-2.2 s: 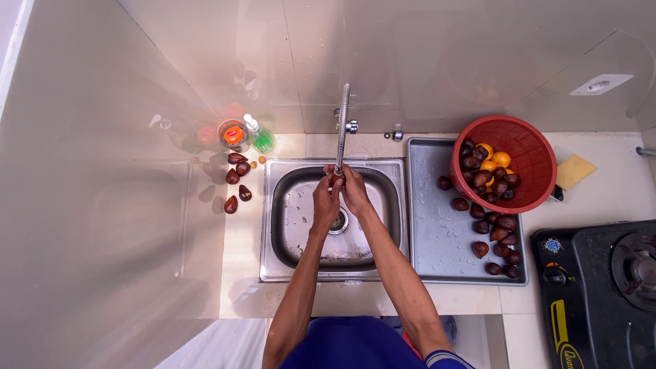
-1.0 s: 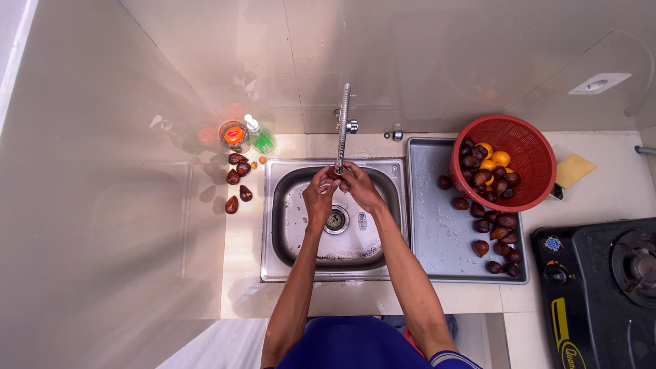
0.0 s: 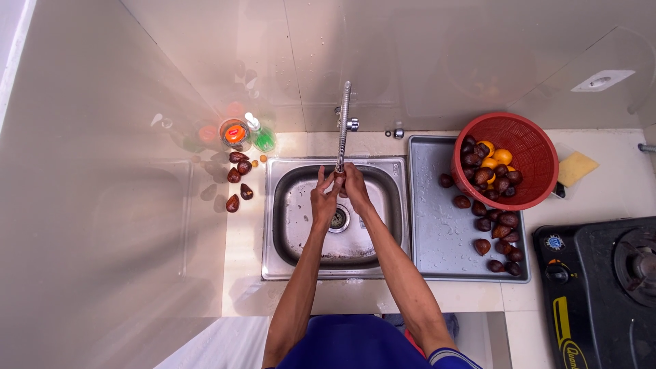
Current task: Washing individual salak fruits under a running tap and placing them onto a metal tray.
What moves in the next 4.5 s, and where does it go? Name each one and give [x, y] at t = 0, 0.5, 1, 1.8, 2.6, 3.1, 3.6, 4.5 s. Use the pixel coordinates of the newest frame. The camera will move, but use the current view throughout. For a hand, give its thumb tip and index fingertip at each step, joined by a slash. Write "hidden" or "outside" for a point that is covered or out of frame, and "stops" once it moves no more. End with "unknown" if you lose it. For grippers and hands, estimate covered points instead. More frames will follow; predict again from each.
dark brown salak fruit: [339, 179] [341, 177] [337, 181] [338, 179] [340, 180] [330, 168] [336, 171] [482, 186]
left hand: [341, 179]/[335, 167] [343, 179]/[338, 169] [327, 173]/[331, 162] [337, 175]/[336, 167] [329, 173]/[329, 172] [338, 168]/[325, 155] [329, 156]/[341, 164] [355, 246]/[349, 244]
right hand: [350, 161]/[340, 170] [352, 163]/[342, 168] [354, 166]/[347, 169] [347, 171]/[343, 168] [342, 173]/[343, 165] [334, 168]/[336, 157] [333, 181]/[337, 166] [474, 187]/[492, 185]

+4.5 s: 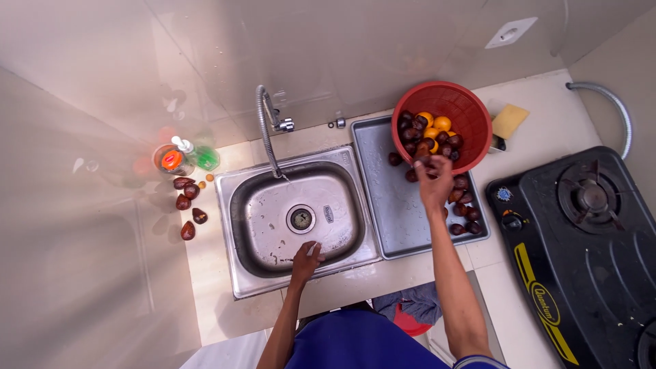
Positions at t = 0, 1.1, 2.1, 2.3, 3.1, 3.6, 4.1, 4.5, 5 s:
reddish-brown salak fruit: [412, 175] [399, 183] [282, 184] [286, 186] [282, 186] [277, 180] [278, 185] stops
left hand: [321, 243]/[317, 242] [318, 259]/[317, 254] [284, 186]/[283, 181] [288, 188]/[285, 186] [278, 185]/[286, 184] [272, 181]/[286, 179] [270, 183]/[287, 184] [268, 183]/[284, 187] [267, 185]/[283, 188]
right hand: [416, 161]/[432, 155] [393, 184]/[403, 187] [293, 172]/[282, 171] [293, 171]/[283, 168] [290, 172]/[281, 169] [286, 174]/[278, 170] [289, 171]/[282, 167] [287, 175]/[280, 171] [281, 174]/[275, 169]

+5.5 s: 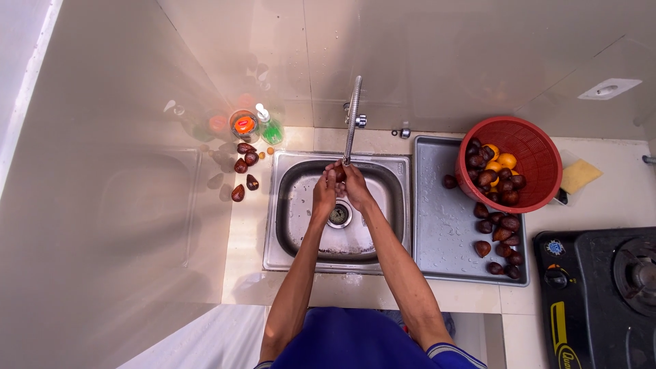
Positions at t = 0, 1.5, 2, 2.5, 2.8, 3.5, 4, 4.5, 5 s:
left hand: [332, 170]/[339, 177] [339, 177]/[341, 180] [336, 177]/[346, 184] [343, 172]/[344, 168] [347, 168]/[350, 164] [335, 163]/[351, 174] [344, 170]/[350, 167] [334, 165]/[343, 184] [340, 172]/[352, 172]
right hand: [341, 164]/[337, 158] [337, 162]/[335, 154] [334, 166]/[333, 157] [336, 166]/[336, 157] [339, 164]/[339, 155] [344, 170]/[345, 160] [346, 158]/[336, 154] [338, 157]/[327, 155] [333, 164]/[322, 165]

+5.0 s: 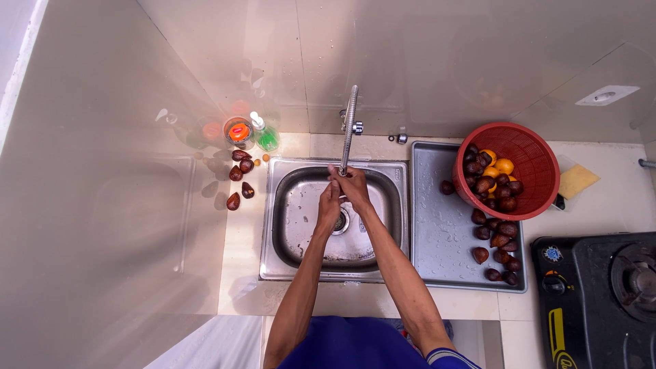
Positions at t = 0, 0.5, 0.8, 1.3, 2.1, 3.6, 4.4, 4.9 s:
left hand: [334, 180]/[346, 178] [332, 178]/[344, 192] [337, 180]/[329, 169] [344, 190]/[338, 178] [339, 185]/[322, 172] [313, 186]/[310, 180] [324, 193]/[318, 189] [325, 194]/[321, 191]
right hand: [327, 173]/[315, 174] [330, 172]/[328, 178] [343, 173]/[337, 161] [335, 173]/[335, 181] [345, 168]/[336, 172] [342, 162]/[336, 167] [340, 165]/[342, 170] [347, 162]/[340, 169]

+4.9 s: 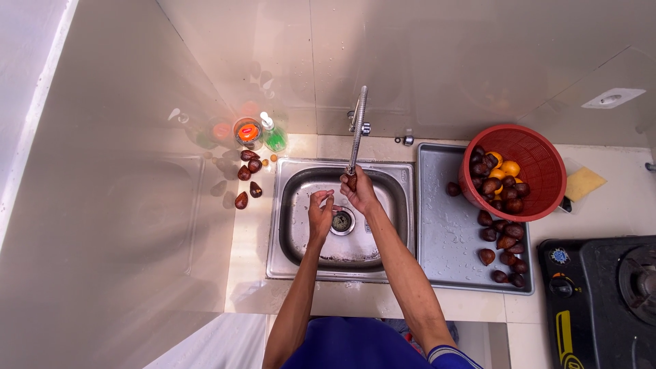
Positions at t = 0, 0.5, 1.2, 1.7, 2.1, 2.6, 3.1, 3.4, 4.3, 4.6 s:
reddish-brown salak fruit: [351, 181] [346, 177] [378, 225] [502, 202] [497, 202] stops
orange-brown salak fruit: [486, 256] [486, 256] [486, 256] [496, 252] [504, 249] [456, 232] [369, 182] [349, 176] stops
left hand: [330, 195]/[325, 192] [335, 199]/[338, 193] [363, 244]/[362, 235] [364, 262]/[363, 257] [363, 265]/[362, 258] [360, 265]/[360, 257] [349, 256]/[344, 251] [344, 255]/[340, 251] [349, 253]/[341, 257] [348, 253]/[340, 258]
right hand: [351, 164]/[344, 170] [349, 166]/[341, 164] [384, 217]/[383, 216] [509, 198]/[513, 206] [498, 240]/[503, 239] [459, 230]/[459, 223] [371, 172]/[369, 175] [350, 168]/[351, 167] [339, 165]/[338, 173] [347, 171]/[348, 171]

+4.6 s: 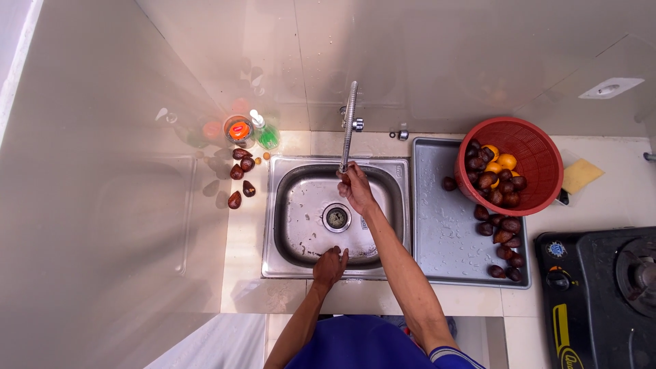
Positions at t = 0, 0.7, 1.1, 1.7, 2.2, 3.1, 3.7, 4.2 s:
right hand: [344, 168]/[345, 168] [338, 170]/[333, 168] [331, 175]/[334, 168] [338, 168]/[333, 170] [336, 169]/[335, 167] [347, 163]/[339, 170] [346, 168]/[336, 164] [336, 173]/[335, 173]

